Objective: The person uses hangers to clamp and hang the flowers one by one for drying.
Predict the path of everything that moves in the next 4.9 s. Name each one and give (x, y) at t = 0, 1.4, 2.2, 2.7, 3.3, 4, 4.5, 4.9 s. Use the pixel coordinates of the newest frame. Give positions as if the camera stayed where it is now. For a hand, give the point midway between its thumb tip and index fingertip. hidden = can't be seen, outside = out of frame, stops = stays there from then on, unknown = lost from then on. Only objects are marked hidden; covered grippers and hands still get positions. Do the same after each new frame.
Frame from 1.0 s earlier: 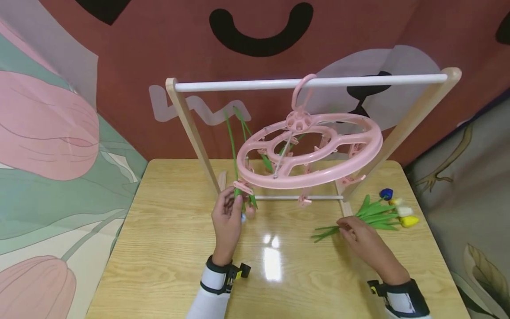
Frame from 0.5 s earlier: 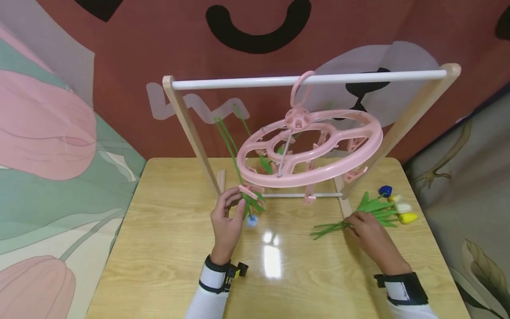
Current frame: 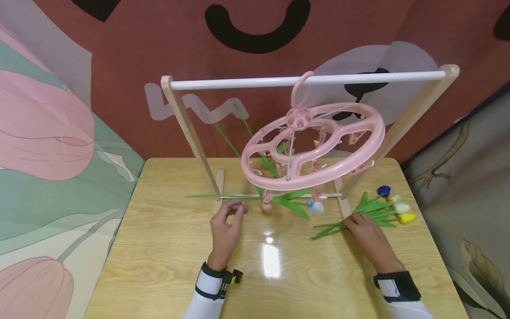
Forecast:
white tulip: (368, 219) (352, 230) (319, 240) (312, 236) (305, 231) (284, 221) (287, 224) (286, 216)
left hand: (245, 205) (300, 237) (281, 238) (270, 231) (287, 244) (304, 226) stops
right hand: (348, 227) (322, 236) (317, 243) (339, 242) (335, 242) (310, 239) (344, 205) (343, 186)

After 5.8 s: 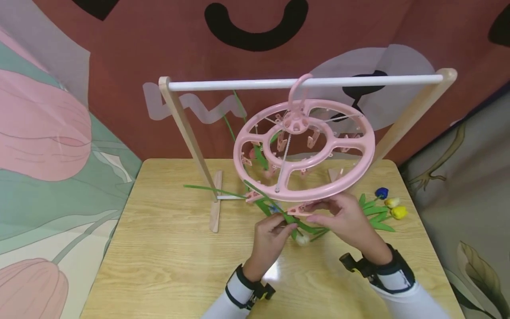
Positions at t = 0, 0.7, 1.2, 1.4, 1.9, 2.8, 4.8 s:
white tulip: (284, 215) (275, 214) (269, 208) (263, 205) (255, 198) (245, 190) (270, 197)
left hand: (300, 223) (290, 216) (286, 215) (282, 214) (272, 210) (254, 200) (293, 249)
right hand: (309, 206) (291, 209) (301, 205) (342, 196) (360, 166) (359, 191) unknown

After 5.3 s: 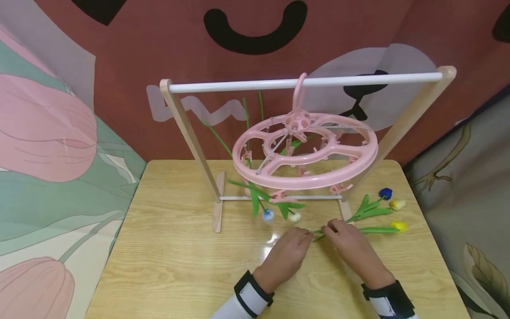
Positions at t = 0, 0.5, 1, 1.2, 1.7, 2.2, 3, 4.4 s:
yellow tulip: (363, 230) (347, 233) (322, 233) (321, 233) (317, 232) (314, 233) (293, 230) (283, 218)
left hand: (311, 239) (295, 238) (280, 234) (275, 233) (267, 232) (297, 252) (310, 232) (301, 230)
right hand: (332, 232) (317, 237) (339, 233) (348, 232) (347, 235) (343, 237) (322, 238) (319, 202)

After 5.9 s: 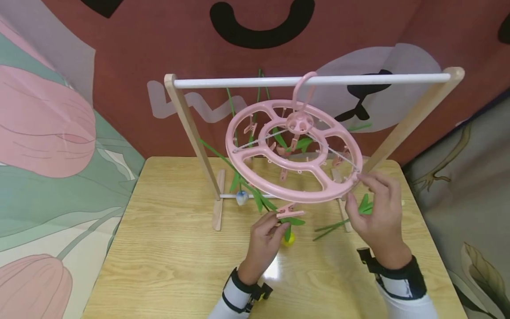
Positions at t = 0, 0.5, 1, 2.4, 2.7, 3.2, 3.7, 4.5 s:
pink round clip hanger: (294, 150) (293, 153) (297, 159) (304, 152) stops
yellow tulip: (273, 211) (261, 207) (254, 203) (263, 195) (272, 202) (328, 206) stops
cream and yellow tulip: (366, 213) (366, 213) (366, 213) (366, 213) (366, 213) (376, 214) (379, 218) (377, 233)
left hand: (292, 221) (281, 216) (263, 207) (253, 200) (257, 210) (278, 238) (306, 243) (305, 238)
right hand: (354, 187) (345, 185) (332, 201) (363, 223) (350, 224) (346, 224) (346, 222) (324, 236)

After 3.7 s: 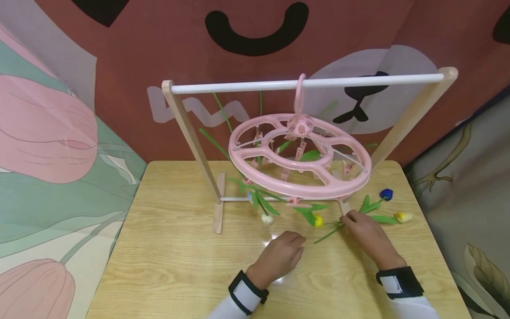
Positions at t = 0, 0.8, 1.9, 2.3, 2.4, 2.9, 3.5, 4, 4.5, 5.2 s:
cream and yellow tulip: (372, 219) (368, 234) (330, 232) (326, 233) (326, 232) (325, 233) (322, 237) (319, 234) (318, 239) (313, 229)
left hand: (306, 245) (306, 240) (280, 233) (311, 246) (313, 242) (313, 232) (314, 246) (315, 246) (315, 243) (311, 238)
right hand: (347, 223) (324, 237) (346, 237) (334, 239) (332, 239) (337, 231) (360, 172) (356, 171) (348, 186) (331, 204)

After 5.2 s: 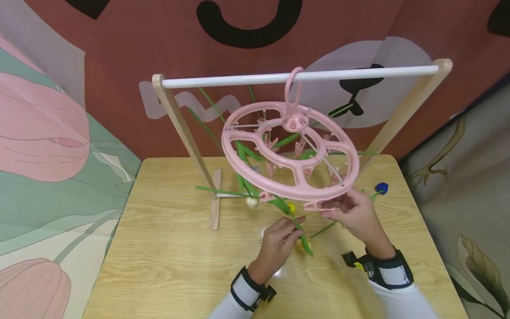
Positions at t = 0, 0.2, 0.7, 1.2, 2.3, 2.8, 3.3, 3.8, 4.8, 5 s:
cream and yellow tulip: (296, 223) (294, 221) (291, 219) (287, 214) (260, 205) (254, 200) (251, 197) (252, 200) (257, 207) (257, 207)
dark blue tulip: (367, 198) (367, 198) (367, 198) (367, 198) (367, 198) (367, 198) (367, 198) (367, 198) (356, 205) (356, 208)
left hand: (306, 233) (304, 228) (300, 220) (297, 217) (271, 204) (259, 199) (255, 197) (258, 201) (290, 258) (313, 262)
right hand: (326, 199) (318, 205) (307, 209) (316, 208) (321, 205) (304, 207) (315, 235) (346, 220) (344, 222) (343, 223)

